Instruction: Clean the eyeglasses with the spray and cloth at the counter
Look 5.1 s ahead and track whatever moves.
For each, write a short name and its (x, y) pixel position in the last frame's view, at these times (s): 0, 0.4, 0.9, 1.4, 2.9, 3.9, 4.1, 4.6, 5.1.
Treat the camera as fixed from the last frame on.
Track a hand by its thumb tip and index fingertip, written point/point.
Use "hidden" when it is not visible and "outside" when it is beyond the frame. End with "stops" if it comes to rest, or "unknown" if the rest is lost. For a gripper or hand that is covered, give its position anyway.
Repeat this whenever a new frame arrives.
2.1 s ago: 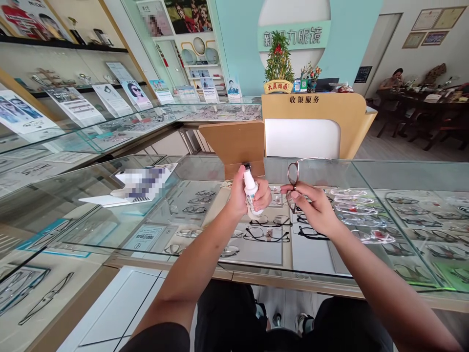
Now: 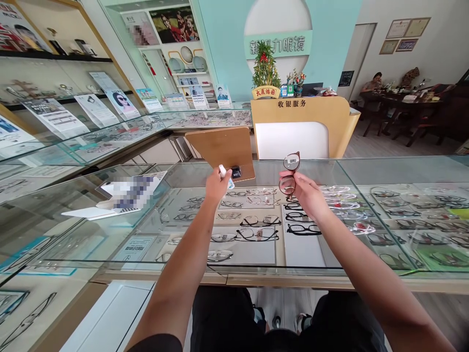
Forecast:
brown round-frame eyeglasses: (289, 173) (289, 174) (291, 173) (307, 110) (291, 123) (292, 128) (302, 119) (298, 119) (284, 122)
beige cleaning cloth: hidden hidden (215, 174) (255, 150) (258, 152) (281, 178) (277, 163) (271, 139) (272, 148)
left hand: (230, 171)/(226, 174) (237, 176)/(228, 179) (211, 163)/(207, 166) (259, 124)/(255, 126) (254, 149)/(255, 121) (284, 158)/(286, 163) (273, 138)/(277, 148) (261, 126)/(281, 128) (282, 140)/(272, 128)
right hand: (294, 173)/(281, 175) (293, 174)/(280, 176) (295, 173)/(282, 176) (318, 106)/(289, 118) (302, 114)/(283, 121) (299, 120)/(283, 132) (308, 115)/(293, 124) (300, 119)/(285, 118) (284, 127)/(267, 120)

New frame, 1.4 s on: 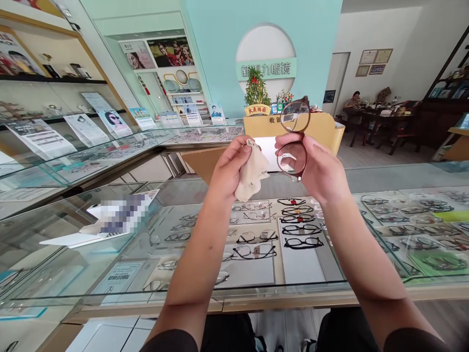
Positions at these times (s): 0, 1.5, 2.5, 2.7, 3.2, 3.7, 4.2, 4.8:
brown round-frame eyeglasses: (294, 138) (281, 147) (283, 151) (291, 142) (287, 142) (275, 145) (272, 148) (274, 150)
beige cleaning cloth: (251, 171) (253, 171) (275, 195) (271, 181) (265, 160) (266, 167) stops
left hand: (254, 148)/(250, 149) (249, 169)/(250, 143) (278, 176)/(280, 180) (266, 159)/(271, 166) (255, 151)/(273, 150) (274, 161)/(265, 149) (274, 162)/(272, 162) (276, 161)/(272, 168)
right hand: (303, 136)/(279, 144) (290, 140)/(274, 145) (288, 144)/(275, 155) (296, 139)/(283, 147) (289, 142)/(276, 141) (275, 150)/(261, 144) (270, 156)/(255, 146) (277, 148)/(256, 146)

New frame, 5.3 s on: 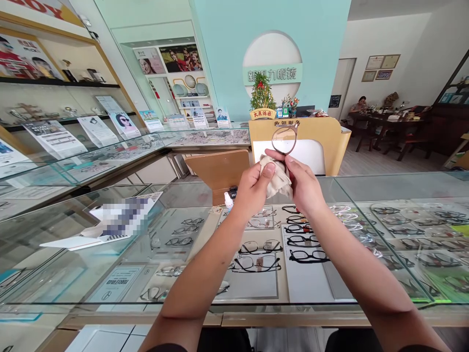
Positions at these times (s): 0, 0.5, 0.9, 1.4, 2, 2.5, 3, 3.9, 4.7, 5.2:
brown round-frame eyeglasses: (281, 154) (277, 158) (282, 153) (284, 153) (284, 154) (272, 172) (266, 183) (277, 167) (298, 166) (296, 170)
beige cleaning cloth: (276, 177) (268, 180) (276, 178) (281, 179) (275, 173) (261, 167) (261, 173) (249, 167) (244, 176) (257, 191)
left hand: (277, 163)/(274, 180) (269, 161)/(275, 170) (289, 172)/(283, 169) (287, 173)/(284, 174) (268, 160)/(270, 175) (260, 159)/(269, 165) (260, 158)/(263, 171) (240, 145)/(247, 154) (245, 170)/(257, 167) (251, 163)/(262, 156)
right hand: (285, 155)/(266, 152) (280, 162)/(259, 161) (286, 156)/(268, 155) (288, 154)/(277, 154) (286, 158)/(274, 156) (270, 180)/(274, 194) (264, 186)/(264, 199) (281, 165)/(273, 174) (300, 160)/(294, 181) (298, 165)/(297, 187)

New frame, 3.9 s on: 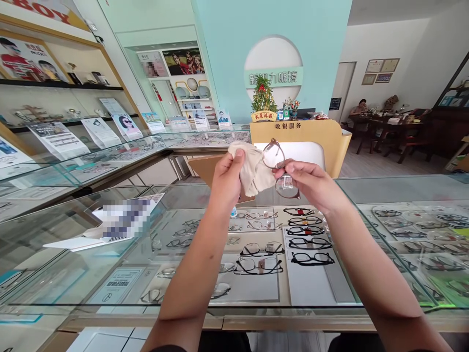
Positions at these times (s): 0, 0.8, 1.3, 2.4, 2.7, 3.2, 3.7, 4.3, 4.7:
brown round-frame eyeglasses: (281, 169) (301, 168) (299, 172) (275, 149) (274, 149) (274, 151) stops
beige cleaning cloth: (253, 169) (248, 178) (260, 193) (221, 177) (221, 178) (223, 181) (233, 173) (235, 173) (231, 178)
left hand: (244, 148)/(250, 157) (249, 172)/(260, 169) (255, 165)/(265, 159) (256, 165)/(230, 134) (262, 166)/(230, 136) (263, 168)/(231, 136) (261, 162)/(233, 132) (263, 163)/(233, 135) (264, 166)/(225, 141)
right hand: (285, 167)/(276, 176) (304, 162)/(298, 183) (302, 167)/(300, 189) (297, 177)/(314, 137) (296, 171)/(312, 136) (291, 170)/(307, 139) (292, 169)/(310, 138) (289, 172)/(310, 138) (289, 169)/(302, 137)

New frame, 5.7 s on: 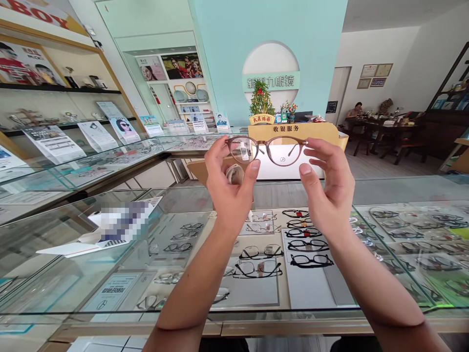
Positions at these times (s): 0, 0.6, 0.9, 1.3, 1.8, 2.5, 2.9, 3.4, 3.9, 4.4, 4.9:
brown round-frame eyeglasses: (264, 150) (266, 151) (267, 152) (268, 154) (268, 154) (274, 157) (274, 159) (276, 160) (278, 160) (274, 159) (279, 158)
beige cleaning cloth: (234, 176) (234, 177) (232, 178) (232, 179) (232, 179) (239, 181) (243, 181) (249, 188) (251, 190) (253, 200) (260, 217)
left hand: (257, 165)/(227, 138) (258, 167)/(225, 139) (260, 168)/(225, 140) (262, 169)/(222, 141) (261, 169)/(220, 143) (269, 172)/(231, 147) (271, 176)/(233, 146) (269, 174)/(240, 143) (272, 177)/(243, 144) (271, 174)/(236, 149) (260, 162)/(246, 152)
right hand: (304, 168)/(304, 144) (302, 167)/(304, 145) (301, 166)/(303, 145) (301, 164)/(301, 145) (302, 164)/(299, 145) (316, 153)/(305, 147) (317, 152)/(309, 151) (316, 158)/(315, 156) (320, 156)/(310, 159) (309, 154)/(302, 164) (294, 167)/(289, 160)

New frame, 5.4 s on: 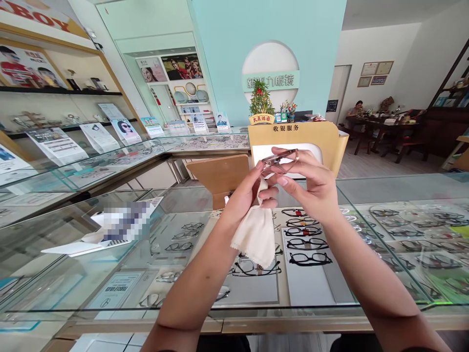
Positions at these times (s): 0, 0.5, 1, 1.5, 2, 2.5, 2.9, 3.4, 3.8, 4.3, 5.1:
brown round-frame eyeglasses: (280, 161) (284, 178) (265, 235) (260, 238) stops
beige cleaning cloth: (256, 233) (242, 229) hidden hidden hidden (245, 212) (267, 212) (254, 211) (250, 208) (256, 212) (258, 203)
thin metal-frame eyeglasses: (262, 216) (262, 216) (262, 216) (258, 224) (260, 223) (246, 172) (275, 156) (270, 159) (274, 159) (284, 164) (259, 151)
left hand: (269, 159)/(274, 171) (252, 166)/(260, 176) (245, 203)/(240, 208) (259, 225)/(263, 226) (260, 225)/(259, 227) (253, 168)/(247, 177) (272, 165)/(271, 171) (279, 176)/(274, 167) (277, 175)/(275, 168) (287, 179)/(283, 172) (270, 162)/(264, 158)
right hand: (278, 180)/(270, 173) (290, 180)/(284, 179) (265, 234)/(266, 238) (261, 240)/(264, 243) (282, 211)/(283, 212) (281, 182)/(291, 191) (274, 178)/(277, 182) (285, 167)/(287, 176) (311, 149)/(321, 138) (287, 159)/(300, 146) (305, 171)/(292, 154)

